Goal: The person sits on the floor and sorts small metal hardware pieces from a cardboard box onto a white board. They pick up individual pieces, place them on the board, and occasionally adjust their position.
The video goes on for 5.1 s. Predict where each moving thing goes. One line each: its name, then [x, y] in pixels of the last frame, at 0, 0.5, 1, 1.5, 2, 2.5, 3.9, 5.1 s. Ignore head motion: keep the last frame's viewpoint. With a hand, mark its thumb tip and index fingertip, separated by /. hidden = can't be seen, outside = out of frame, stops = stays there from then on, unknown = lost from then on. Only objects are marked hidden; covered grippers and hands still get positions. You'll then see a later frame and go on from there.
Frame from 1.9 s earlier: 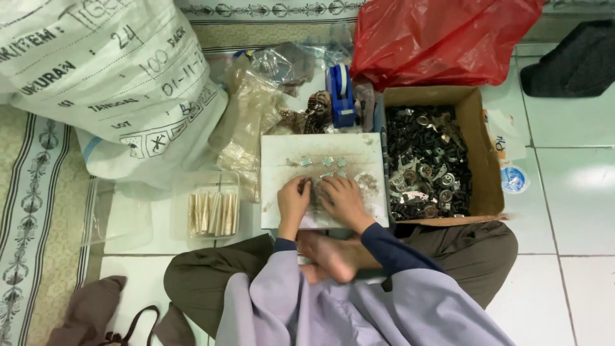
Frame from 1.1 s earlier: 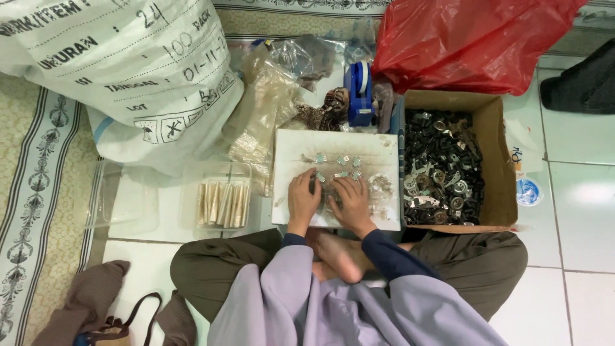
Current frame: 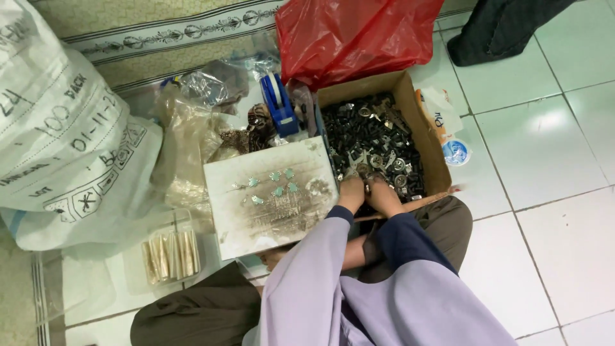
small silver metal plate: hidden hidden hidden [371, 170] [373, 168] [376, 174] [300, 198] [302, 199]
left hand: [358, 188]/[357, 186] [355, 193]/[353, 191] [356, 188]/[355, 191] [373, 172]/[370, 169] [375, 167]/[371, 165] [378, 173]/[375, 170] [296, 205]/[290, 200] [294, 208]/[290, 202]
right hand: [363, 194]/[367, 183] [369, 188]/[365, 182] [366, 190]/[361, 187] [378, 167]/[375, 165] [382, 162]/[381, 159] [376, 165]/[375, 162] [304, 197]/[302, 190] [300, 203]/[297, 196]

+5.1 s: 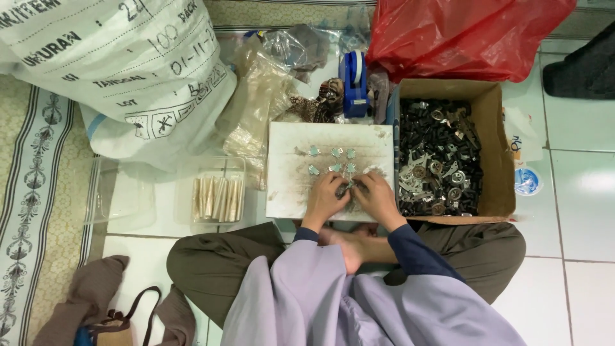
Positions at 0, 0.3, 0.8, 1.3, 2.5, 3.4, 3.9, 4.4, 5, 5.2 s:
small silver metal plate: hidden hidden hidden hidden [426, 168] [436, 167] [434, 163] [438, 164] [357, 179] [343, 179]
left hand: [348, 191]/[346, 184] [350, 185]/[347, 171] [429, 189]/[429, 179] [410, 193]/[411, 182] [434, 169]/[431, 159] [448, 164]/[443, 161] [439, 162]/[436, 157] [447, 165]/[442, 160] [358, 177]/[355, 168] [342, 181]/[342, 175]
right hand: [355, 188]/[353, 180] [398, 169]/[401, 160] [432, 183]/[437, 175] [429, 189]/[425, 177] [439, 166]/[438, 163] [443, 165]/[441, 166] [452, 162]/[447, 159] [448, 165]/[447, 161] [368, 180]/[364, 172] [347, 185]/[346, 171]

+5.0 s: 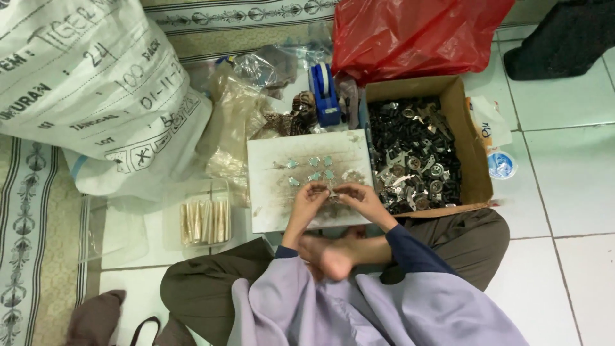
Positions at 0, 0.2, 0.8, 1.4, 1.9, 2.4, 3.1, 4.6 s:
small silver metal plate: [332, 193] [319, 194] [313, 192] stops
left hand: [329, 192]/[326, 184] [315, 198]/[314, 193] [310, 193]/[309, 188] [310, 196]/[306, 190] [306, 195]/[303, 188] [372, 175]/[368, 165] [389, 195]/[390, 177] [401, 164]/[399, 161]
right hand: [337, 195]/[332, 187] [319, 202]/[317, 188] [315, 190]/[315, 187] [319, 199]/[315, 194] [337, 191]/[330, 179] [413, 161]/[413, 154] [399, 189]/[399, 177] [416, 166]/[418, 160]

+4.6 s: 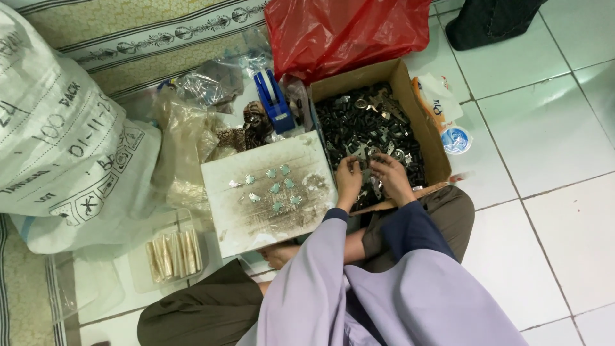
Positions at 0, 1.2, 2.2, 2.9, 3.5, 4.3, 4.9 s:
small silver metal plate: hidden hidden hidden [370, 164] [370, 164] [366, 171] [261, 214]
left hand: [355, 162]/[354, 159] [361, 190]/[355, 179] [364, 160]/[359, 155] [364, 164]/[366, 157] [371, 170]/[357, 150] [368, 174]/[364, 171] [254, 219]/[255, 218]
right hand: [370, 162]/[374, 154] [383, 154]/[381, 152] [377, 159]/[375, 156] [372, 168]/[376, 162] [374, 166]/[373, 158] [368, 172]/[366, 167] [280, 228]/[275, 217]

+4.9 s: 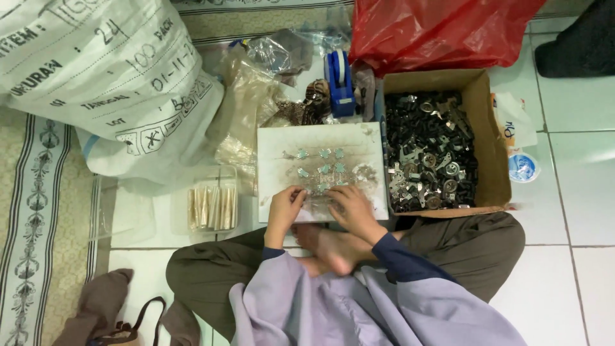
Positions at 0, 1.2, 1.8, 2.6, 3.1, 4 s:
left hand: [305, 192]/[304, 191] [288, 183]/[288, 179] [417, 179]/[416, 168] [401, 188]/[401, 182] [404, 181]/[409, 153] [402, 190]/[406, 183]
right hand: [328, 207]/[326, 194] [372, 167]/[368, 155] [409, 185]/[412, 170] [419, 183]/[415, 172] [435, 160]/[437, 157] [424, 170]/[427, 164]

